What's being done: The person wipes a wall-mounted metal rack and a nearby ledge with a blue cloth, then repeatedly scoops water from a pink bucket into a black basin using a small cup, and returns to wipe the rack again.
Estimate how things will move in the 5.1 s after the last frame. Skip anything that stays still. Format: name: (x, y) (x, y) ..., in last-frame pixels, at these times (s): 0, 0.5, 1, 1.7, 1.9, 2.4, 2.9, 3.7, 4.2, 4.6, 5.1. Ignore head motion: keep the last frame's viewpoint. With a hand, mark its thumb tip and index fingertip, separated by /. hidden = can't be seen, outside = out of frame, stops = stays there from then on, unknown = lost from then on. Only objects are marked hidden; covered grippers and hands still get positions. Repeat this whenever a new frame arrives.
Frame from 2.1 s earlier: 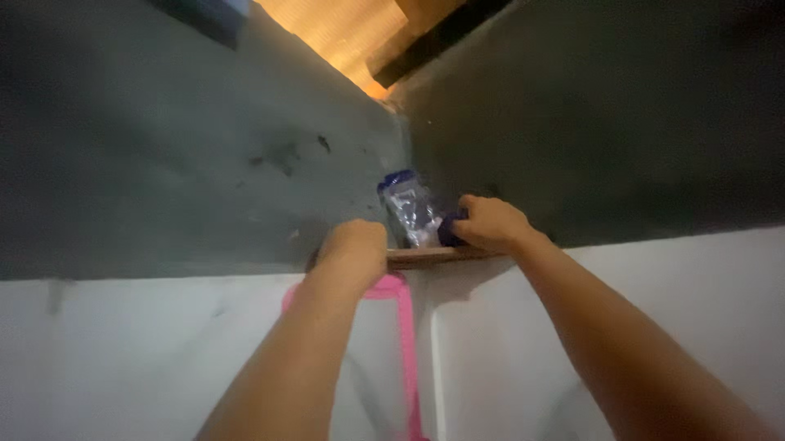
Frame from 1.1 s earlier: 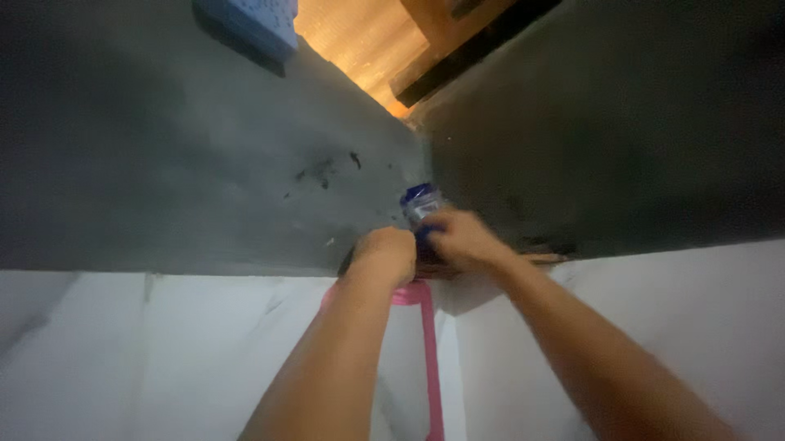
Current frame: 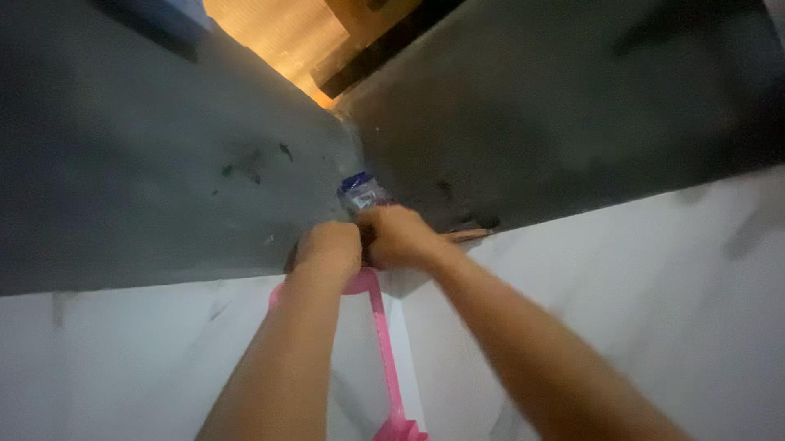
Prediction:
dark blue cloth: (367, 240) (459, 245) (453, 247) (393, 247) (392, 244) (349, 314) (381, 351) (380, 353) (349, 253) (416, 242) (436, 252)
left hand: (348, 252)/(345, 249) (340, 259)/(344, 255) (338, 261)/(341, 256) (339, 251)/(339, 243) (332, 262)/(329, 257) (330, 258)/(326, 254) (332, 256)/(333, 252) (333, 261)/(330, 257) (332, 275)/(322, 265) (331, 278)/(321, 272) (355, 271)/(336, 270)
right hand: (368, 252)/(360, 234) (441, 227)/(449, 231) (439, 223)/(441, 221) (404, 249)/(392, 225) (395, 269)/(398, 223) (330, 335)/(337, 304) (372, 374)/(394, 335) (388, 337)/(387, 313) (350, 279)/(345, 247) (428, 251)/(418, 235) (446, 258)/(431, 228)

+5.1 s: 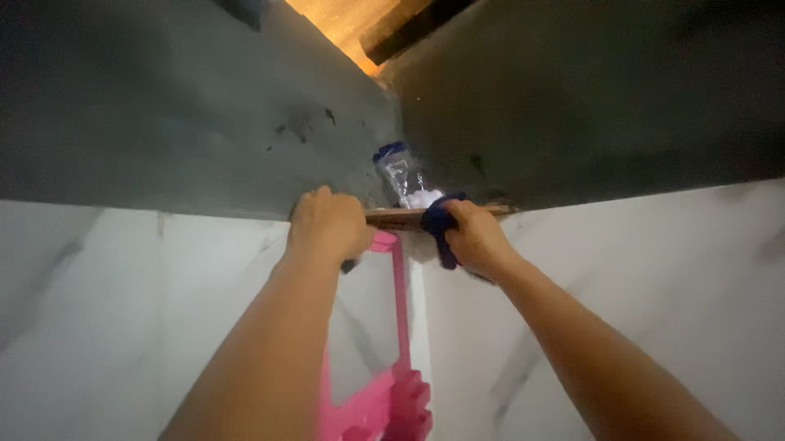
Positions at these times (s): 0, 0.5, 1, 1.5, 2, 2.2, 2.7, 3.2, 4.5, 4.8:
dark blue cloth: (442, 225) (573, 250) outside hidden hidden hidden hidden outside hidden hidden
left hand: (363, 232)/(347, 229) (559, 238)/(600, 237) outside unknown
right hand: (450, 232)/(440, 202) (563, 256)/(575, 229) outside unknown

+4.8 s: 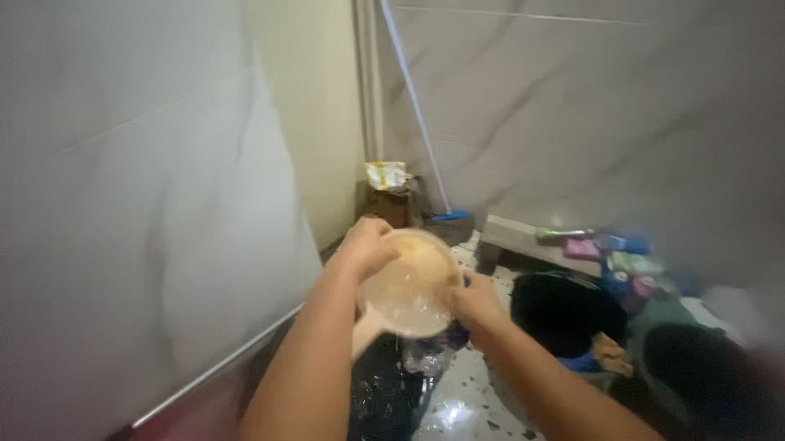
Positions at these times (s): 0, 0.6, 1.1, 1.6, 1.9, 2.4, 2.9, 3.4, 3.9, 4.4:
dark blue cloth: (460, 321) (526, 284) (523, 254) (543, 229) (566, 225) (534, 248) (383, 271) (270, 289) (454, 135) (568, 170)
beige plastic dipper cup: (411, 283) (537, 201) (574, 155) (614, 124) (587, 136) (345, 257) (190, 437) outside hidden hidden
left hand: (393, 254)/(391, 237) (494, 205)/(467, 169) (520, 187)/(516, 125) (544, 170)/(557, 105) (521, 178)/(514, 119) (331, 249)/(337, 262) (181, 394)/(202, 403) (223, 280)/(280, 292) (424, 115)/(457, 128) (553, 106)/(556, 131)
right hand: (440, 292)/(442, 281) (542, 252)/(527, 247) (511, 234)/(530, 214) (546, 212)/(555, 194) (567, 195)/(564, 191) (510, 218)/(523, 225) (355, 259)/(366, 257) (235, 258)/(253, 246) (455, 138)/(448, 129) (576, 121)/(575, 125)

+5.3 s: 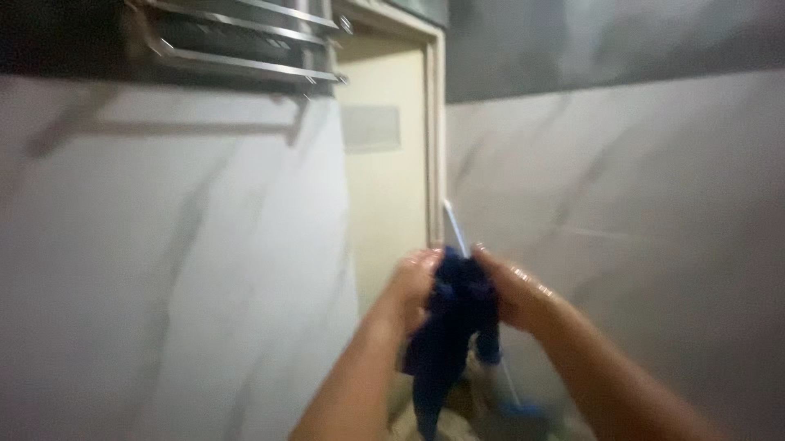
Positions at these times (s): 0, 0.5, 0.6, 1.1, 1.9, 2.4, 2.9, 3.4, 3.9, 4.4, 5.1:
dark blue cloth: (451, 321) (347, 240) (325, 222) (275, 7) (332, 69) (261, 58) (192, 91) (218, 113) (185, 93) hidden hidden
left hand: (441, 246)/(456, 259) (318, 204)/(348, 211) (308, 172)/(330, 185) (211, 76)/(193, 56) (164, 38)/(168, 17) (167, 52)/(166, 20) (152, 66)/(151, 21) (174, 77)/(135, 34) (109, 131)/(85, 124) (99, 332)/(83, 321) outside
right hand: (476, 251)/(458, 271) (364, 208)/(377, 195) (334, 206)/(352, 157) (268, 38)/(278, 8) (332, 89)/(340, 62) (272, 86)/(272, 43) (186, 89)/(171, 6) (188, 44)/(193, 46) (178, 33)/(191, 33) (195, 308)/(206, 311) outside

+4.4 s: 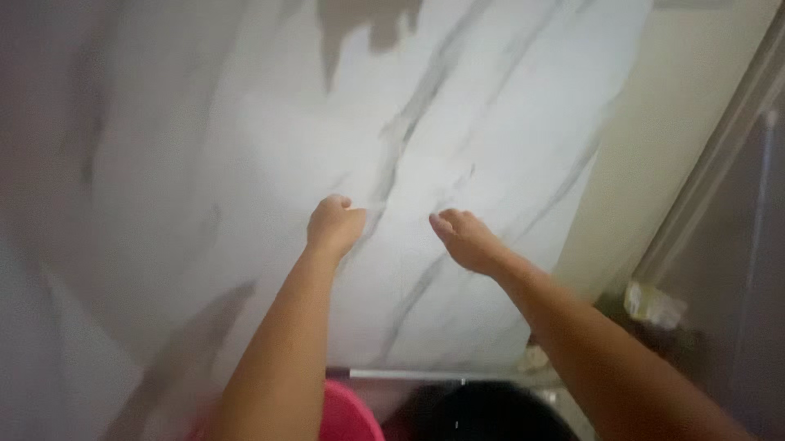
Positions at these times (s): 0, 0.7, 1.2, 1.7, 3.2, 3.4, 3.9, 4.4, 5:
beige plastic dipper cup: hidden outside (368, 439) outside (365, 360) (342, 377) (356, 434) (475, 376) (657, 343)
left hand: (358, 217)/(345, 200) outside/(291, 437) (355, 436)/(346, 438) (368, 419)/(357, 427) (338, 356)/(328, 353) (307, 402)/(292, 402) (331, 420)/(324, 421) (441, 357)/(439, 366) (607, 306)/(619, 324)
right hand: (434, 219)/(438, 223) outside outside outside (374, 412)/(377, 400) (369, 434)/(364, 422) outside (499, 423)/(499, 428) (671, 396)/(662, 390)

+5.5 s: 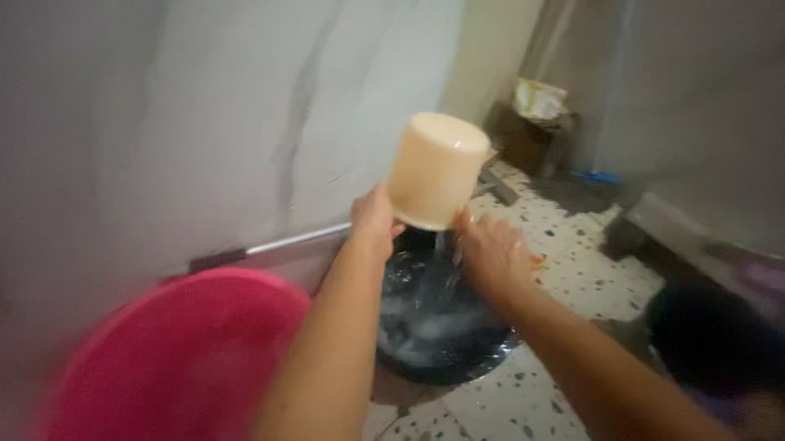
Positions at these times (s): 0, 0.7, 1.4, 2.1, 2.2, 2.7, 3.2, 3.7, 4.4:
beige plastic dipper cup: (437, 172) (243, 356) (317, 242) (533, 149) (535, 141) (368, 216) (293, 323) (290, 295) (541, 159)
left hand: (382, 181)/(390, 197) (159, 364)/(166, 369) (281, 233)/(282, 224) (492, 132)/(507, 151) (489, 136)/(507, 156) (330, 204)/(334, 220) (205, 305)/(212, 311) (247, 266)/(250, 271) (509, 124)/(522, 139)
right hand: (472, 237)/(469, 213) (276, 394)/(277, 393) (344, 285)/(344, 291) (545, 211)/(543, 199) (549, 211)/(550, 203) (420, 286)/(408, 253) (325, 360)/(329, 358) (324, 330)/(326, 341) (558, 211)/(557, 208)

